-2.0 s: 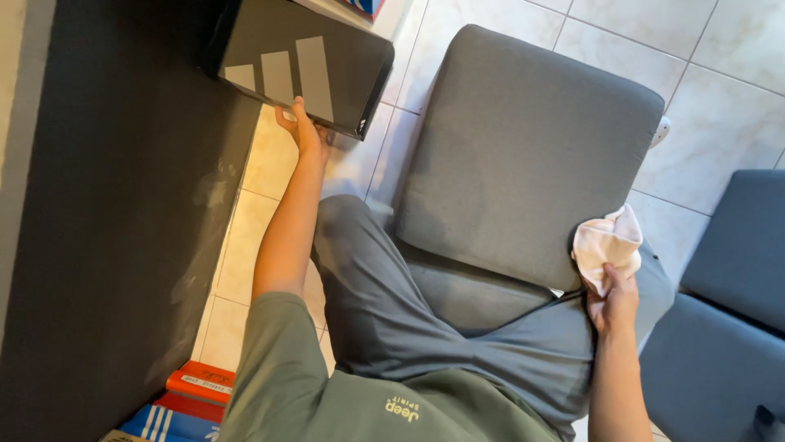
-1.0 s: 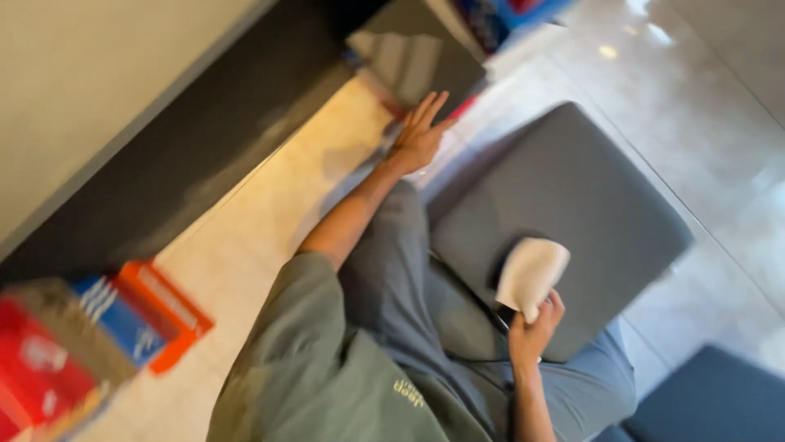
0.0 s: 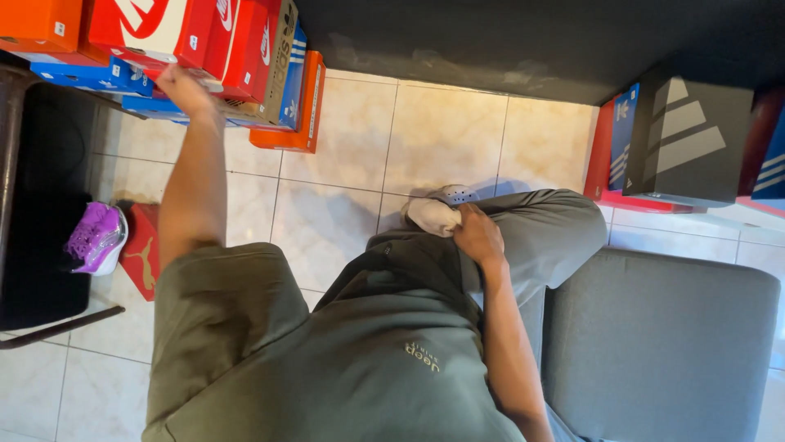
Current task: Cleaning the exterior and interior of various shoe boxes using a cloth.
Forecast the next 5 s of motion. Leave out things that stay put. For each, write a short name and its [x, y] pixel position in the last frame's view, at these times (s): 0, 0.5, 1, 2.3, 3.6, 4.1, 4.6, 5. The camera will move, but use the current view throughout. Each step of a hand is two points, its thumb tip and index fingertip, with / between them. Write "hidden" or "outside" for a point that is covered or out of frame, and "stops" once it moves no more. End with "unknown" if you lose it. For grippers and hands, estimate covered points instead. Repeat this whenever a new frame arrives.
pale cleaning cloth: [432, 216] [431, 207] [439, 202] [635, 403] [617, 289] [658, 411] [591, 269] [587, 371]
red Nike shoe box with large white logo: [150, 29] [156, 21] [162, 42] [604, 329] [585, 331] [579, 342] [568, 341] [571, 343]
left hand: [176, 69]/[177, 66] [150, 37]/[158, 56] [145, 55]/[167, 71] [635, 283]/[653, 269] [612, 256]/[616, 259] [616, 275]/[619, 278] [601, 267]/[603, 270] [607, 270]/[608, 274]
right hand: [460, 227]/[459, 217] [459, 219]/[457, 210] [464, 216]/[463, 208] [607, 393]/[618, 410] [571, 292]/[609, 294] [613, 380]/[642, 408] [554, 288]/[578, 295] [562, 384]/[593, 391]

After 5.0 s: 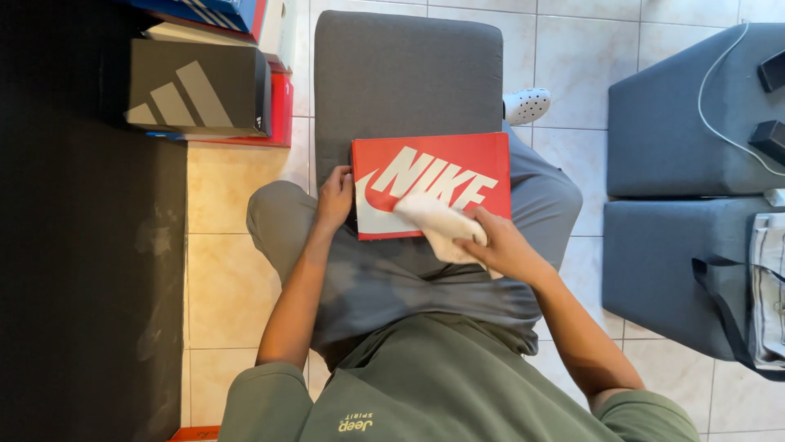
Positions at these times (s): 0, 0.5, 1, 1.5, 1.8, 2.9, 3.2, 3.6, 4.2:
pale cleaning cloth: [442, 225] [359, 210] [381, 157] [404, 140] [374, 152] [378, 150] [404, 148] [400, 157] [445, 140]
right hand: [458, 249]/[460, 220] [364, 231]/[359, 216] [390, 175]/[387, 158] [389, 169]/[400, 168] [371, 170]/[382, 165] [383, 187]/[377, 157] [391, 189]/[390, 163] [395, 201]/[395, 171] [439, 184]/[448, 154]

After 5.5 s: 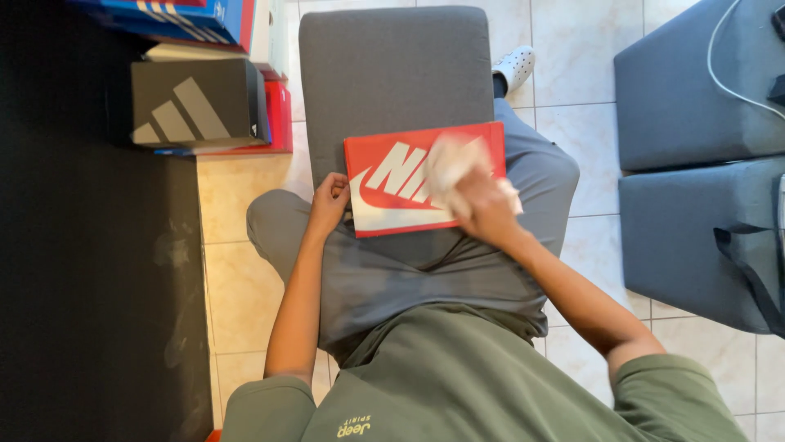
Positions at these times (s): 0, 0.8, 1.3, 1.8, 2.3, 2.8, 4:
pale cleaning cloth: [461, 169] [460, 145] [425, 184] [438, 148] [397, 193] [372, 158] [443, 179]
red Nike shoe box with large white logo: [426, 179] [426, 177] [425, 178] [429, 176] [430, 178] [434, 173] [388, 181]
left hand: [349, 187]/[350, 180] [350, 186]/[349, 180] [351, 184]/[350, 181] [352, 184]/[350, 181] [353, 186]/[351, 179] [354, 186]/[351, 181] [367, 189]/[331, 167]
right hand: [457, 200]/[458, 176] [464, 182]/[468, 156] [432, 187]/[437, 189] [432, 167]/[436, 132] [393, 214]/[383, 174] [375, 182]/[365, 153] [431, 206]/[455, 199]

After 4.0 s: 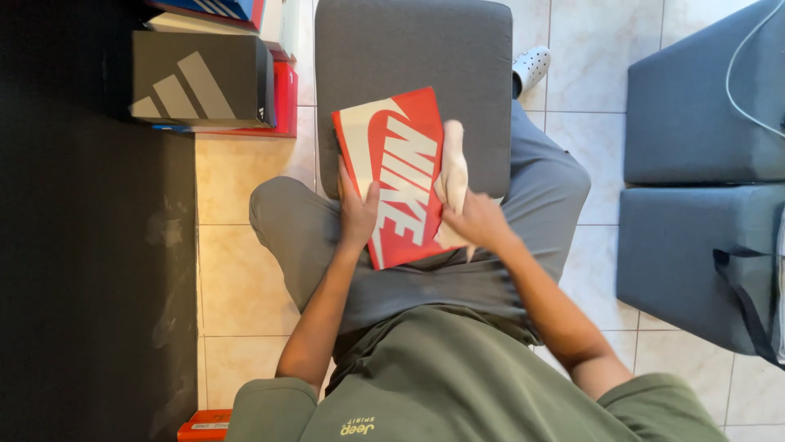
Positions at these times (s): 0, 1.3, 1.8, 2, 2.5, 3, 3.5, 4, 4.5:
pale cleaning cloth: [453, 179] [449, 125] [461, 197] [460, 199] [449, 117] [455, 173] [438, 114] [454, 183] [423, 116]
grey cushioned stool: [415, 96] [415, 96] [415, 96] [415, 96] [415, 96] [414, 99] [419, 107] [419, 108] [413, 112]
left hand: [375, 184]/[339, 158] [378, 182]/[347, 152] [380, 183]/[348, 154] [380, 182]/[350, 152] [369, 182]/[348, 153] [336, 165]/[321, 165] [348, 171]/[328, 169] [348, 162]/[326, 158] [335, 159]/[315, 140]
right hand: [439, 206]/[463, 200] [433, 135]/[431, 144] [444, 203]/[445, 208] [442, 207]/[444, 207] [428, 127]/[432, 128] [437, 198]/[467, 166] [426, 140]/[449, 111] [439, 205]/[461, 179] [426, 154]/[440, 120]

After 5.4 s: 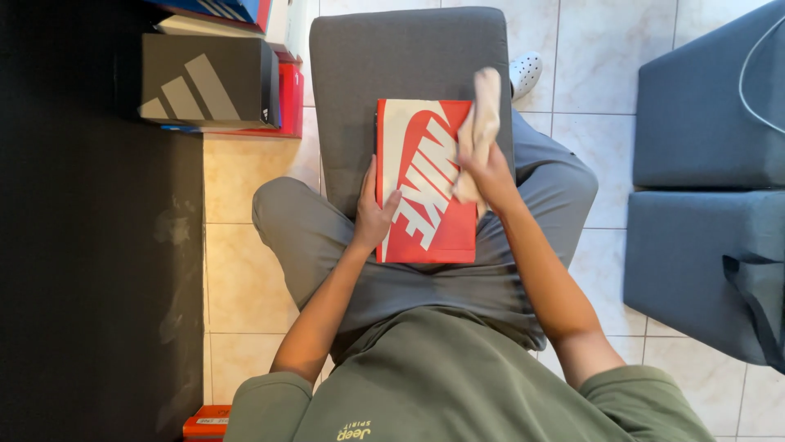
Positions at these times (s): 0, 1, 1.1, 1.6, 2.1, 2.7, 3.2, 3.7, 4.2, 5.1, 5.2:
pale cleaning cloth: [480, 129] [385, 138] [400, 105] [503, 139] [480, 96] [491, 100] [460, 221] [452, 93] [436, 85] [472, 275] [511, 274]
red Nike shoe box with large white logo: [426, 180] [427, 175] [429, 176] [419, 157] [413, 157] [415, 158] [412, 165] [409, 165] [418, 168] [416, 180] [416, 180]
left hand: [399, 189]/[375, 156] [370, 208]/[361, 183] [414, 246]/[389, 203] [371, 192]/[356, 162] [366, 179]/[352, 148] [416, 239]/[413, 223] [380, 185]/[361, 158] [379, 181]/[358, 152] [381, 180]/[364, 153] [456, 296]/[450, 286] [440, 300]/[442, 293]
right hand: [458, 158]/[471, 135] [376, 167]/[374, 128] [386, 129]/[390, 92] [485, 146]/[492, 159] [459, 117]/[475, 93] [435, 95]/[451, 101] [451, 198]/[450, 192] [425, 75]/[432, 76] [382, 85]/[372, 80] [519, 233]/[524, 233] [602, 209]/[600, 217]

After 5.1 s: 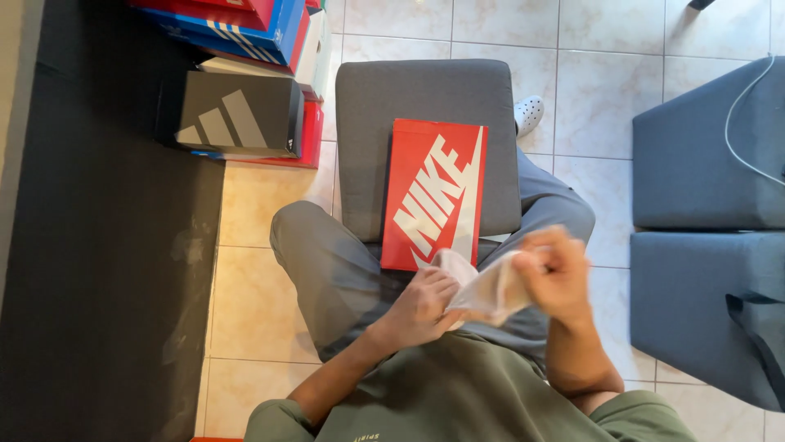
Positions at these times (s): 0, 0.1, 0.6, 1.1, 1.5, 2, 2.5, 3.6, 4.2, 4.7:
pale cleaning cloth: [483, 286] [521, 285] [444, 200] [417, 158] [444, 234] [378, 265] [432, 261] [339, 203] [345, 245] [355, 206]
red Nike shoe box with large white logo: [433, 196] [433, 196] [435, 192] [433, 193] [437, 194] [433, 202] [441, 205] [393, 222] stops
left hand: [468, 307]/[462, 298] [453, 309]/[455, 304] [388, 215]/[386, 192] [347, 219]/[343, 202] [405, 247]/[388, 216] [342, 259]/[345, 221] [339, 264]/[307, 213] [299, 250]/[295, 228] stops
right hand: [528, 246]/[532, 247] [604, 225]/[602, 232] [464, 183]/[477, 160] [403, 150]/[411, 111] [481, 234]/[490, 217] [394, 292]/[380, 293] [382, 191]/[370, 208] [309, 218]/[311, 177] [345, 298]/[326, 295] [348, 220]/[336, 189]

